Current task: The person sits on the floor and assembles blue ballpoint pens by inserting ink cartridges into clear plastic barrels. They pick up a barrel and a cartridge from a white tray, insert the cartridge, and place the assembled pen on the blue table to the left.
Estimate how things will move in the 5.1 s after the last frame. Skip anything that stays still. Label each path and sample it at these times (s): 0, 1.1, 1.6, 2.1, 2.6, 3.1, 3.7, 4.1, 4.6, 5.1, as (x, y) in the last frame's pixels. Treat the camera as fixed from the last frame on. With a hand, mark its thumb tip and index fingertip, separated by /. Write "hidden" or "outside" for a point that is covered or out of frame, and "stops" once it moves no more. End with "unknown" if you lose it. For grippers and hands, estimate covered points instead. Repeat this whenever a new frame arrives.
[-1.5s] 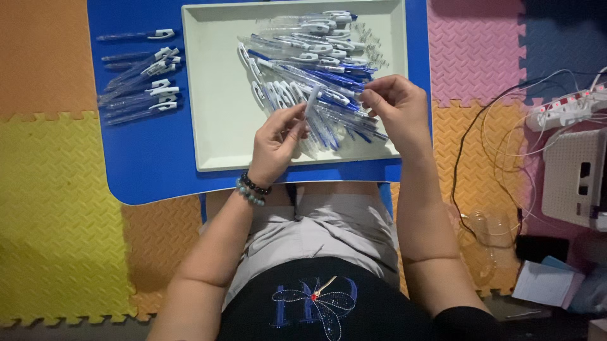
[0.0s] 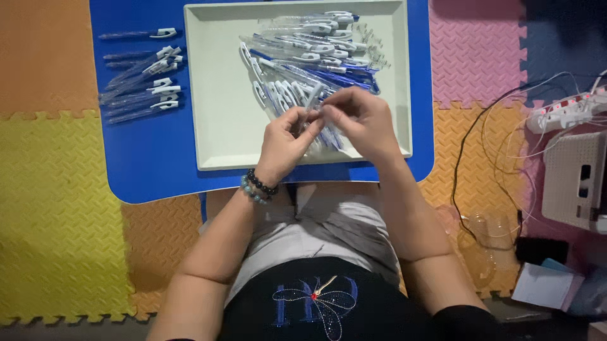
clear pen barrel with white clip: (306, 110) (315, 116) (289, 96) (282, 98) (308, 118) (313, 120) (312, 120) (306, 114) (299, 112) (301, 112)
thin blue ink cartridge: hidden hidden hidden hidden (379, 75) (367, 85) hidden hidden hidden hidden
left hand: (322, 122)/(318, 122) (314, 118)/(327, 124) (290, 114)/(292, 94) (289, 114)/(291, 100) (306, 131)/(308, 115) (309, 131)/(313, 116) (309, 129)/(312, 114) (304, 124)/(307, 110) (299, 124)/(298, 106) (302, 126)/(301, 108)
right hand: (325, 109)/(326, 100) (333, 91)/(341, 83) (381, 69)/(381, 72) (369, 87)/(368, 82) (422, 52)/(425, 57) (402, 63)/(409, 62) (355, 86)/(352, 76) (380, 88)/(381, 88) stops

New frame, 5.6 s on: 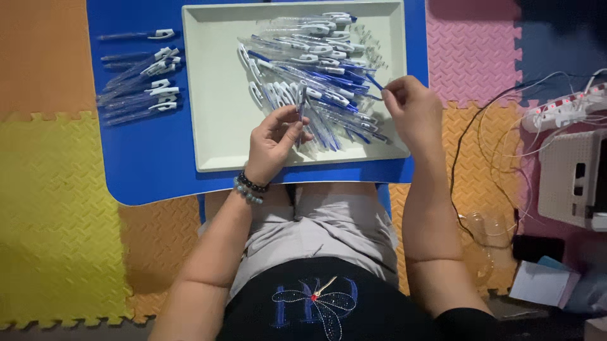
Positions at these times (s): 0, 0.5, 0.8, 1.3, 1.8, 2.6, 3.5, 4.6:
clear pen barrel with white clip: (301, 113) (304, 113) (308, 116) (310, 121) (313, 122) (312, 120) (308, 116) (307, 117)
blue pen plunger: (377, 84) (327, 110) (320, 115) (338, 90) (334, 92) (329, 92) hidden hidden
left hand: (301, 125)/(300, 109) (306, 128)/(307, 110) (312, 132)/(312, 115) (309, 136)/(313, 121) (311, 136)/(315, 120) (309, 136)/(313, 120) (306, 130)/(310, 115) (307, 129)/(310, 114)
right hand: (384, 93)/(387, 91) (342, 112)/(339, 101) (326, 112)/(331, 97) (348, 80)/(353, 73) (342, 85)/(337, 76) (335, 86)/(331, 74) (327, 93)/(326, 86) (331, 93)/(330, 82)

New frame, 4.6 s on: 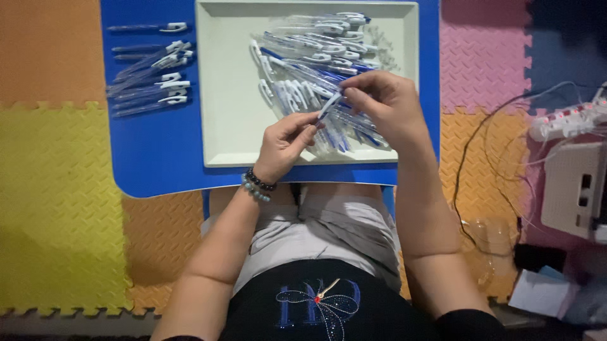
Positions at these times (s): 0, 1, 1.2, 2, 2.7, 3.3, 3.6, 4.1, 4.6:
clear pen barrel with white clip: (321, 116) (154, 70) stops
clear pen barrel with white clip: (274, 106) (274, 106) (283, 114) (257, 113) (318, 114) (322, 119) (299, 112) (246, 93) (247, 94)
left hand: (318, 128)/(322, 113) (251, 75)/(248, 66) (289, 88)/(267, 84) (254, 100)/(244, 89) (323, 114)/(319, 84) (327, 123)/(326, 100) (308, 112)/(303, 85) (244, 81)/(236, 62) (242, 83)/(234, 59)
right hand: (345, 92)/(344, 82) (396, 82)/(394, 82) (402, 88)/(404, 84) (395, 111)/(398, 105) (351, 92)/(361, 80) (333, 102)/(341, 93) (337, 93)/(336, 87) (275, 132)/(280, 137) (284, 133)/(286, 145)

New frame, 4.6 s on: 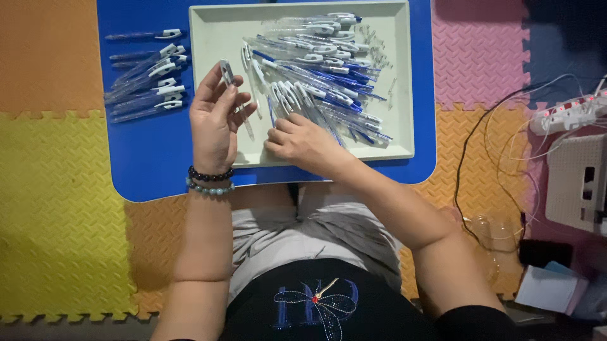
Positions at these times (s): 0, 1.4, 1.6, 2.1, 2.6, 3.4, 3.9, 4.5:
clear pen barrel with white clip: (236, 98) (279, 113) (290, 118) (296, 116) (298, 115) (269, 98) (267, 104) (257, 100)
thin blue ink cartridge: (271, 114) (335, 73) (348, 76) (323, 85) hidden hidden hidden hidden
left hand: (232, 88)/(224, 64) (282, 114)/(283, 98) (295, 122)/(297, 105) (301, 121)/(302, 103) (304, 115)/(303, 95) (270, 105)/(265, 82) (270, 112)/(269, 92) (263, 111)/(255, 93)
right hand: (277, 135)/(279, 147) (349, 65)/(365, 47) (358, 67)/(372, 52) (322, 79)/(327, 67) (314, 85)/(311, 82) (381, 94)/(382, 89) (368, 88)/(369, 87) (259, 65)/(258, 57)

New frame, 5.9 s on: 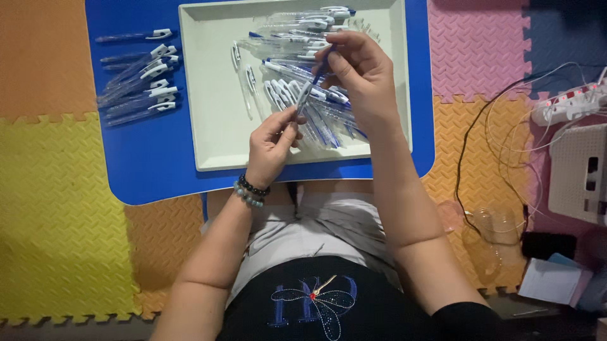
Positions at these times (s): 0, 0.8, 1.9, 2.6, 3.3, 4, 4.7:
clear pen barrel with white clip: (299, 108) (301, 109) (299, 108) (302, 109) (302, 107) (164, 110) (134, 128)
left hand: (294, 126)/(298, 107) (298, 128)/(302, 110) (296, 127)/(300, 108) (301, 128)/(304, 111) (298, 128)/(303, 110) (154, 118)/(161, 103) (191, 103)/(192, 88)
right hand: (332, 56)/(328, 41) (319, 66)/(327, 48) (313, 74)/(312, 78) (315, 77)/(321, 83) (314, 74)/(319, 78) (363, 63)/(359, 63) (370, 104)/(368, 96)

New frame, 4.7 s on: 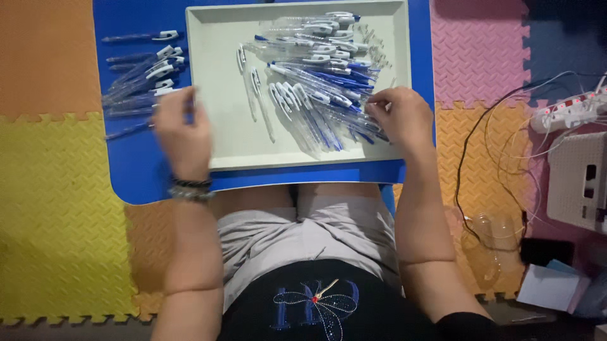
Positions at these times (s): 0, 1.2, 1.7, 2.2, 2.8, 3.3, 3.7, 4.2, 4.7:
clear pen barrel with white clip: (247, 81) (318, 117) (318, 118) (291, 107) (296, 111) (317, 123) (318, 124) (316, 119) (288, 112)
thin blue ink cartridge: hidden hidden hidden hidden hidden (381, 72) (366, 81) (339, 93) hidden
left hand: (196, 103)/(197, 89) (310, 133)/(315, 118) (309, 132)/(315, 118) (295, 127)/(288, 96) (298, 128)/(298, 102) (304, 138)/(315, 118) (305, 139)/(315, 118) (305, 136)/(313, 117) (290, 128)/(287, 100)
right hand: (373, 107)/(370, 100) (344, 86)/(353, 77) (346, 89)/(342, 86) (382, 91)/(384, 85) (362, 73)/(365, 72) (431, 42)/(431, 47) (398, 52)/(402, 56) (347, 82)/(348, 79) (362, 89)/(361, 84)

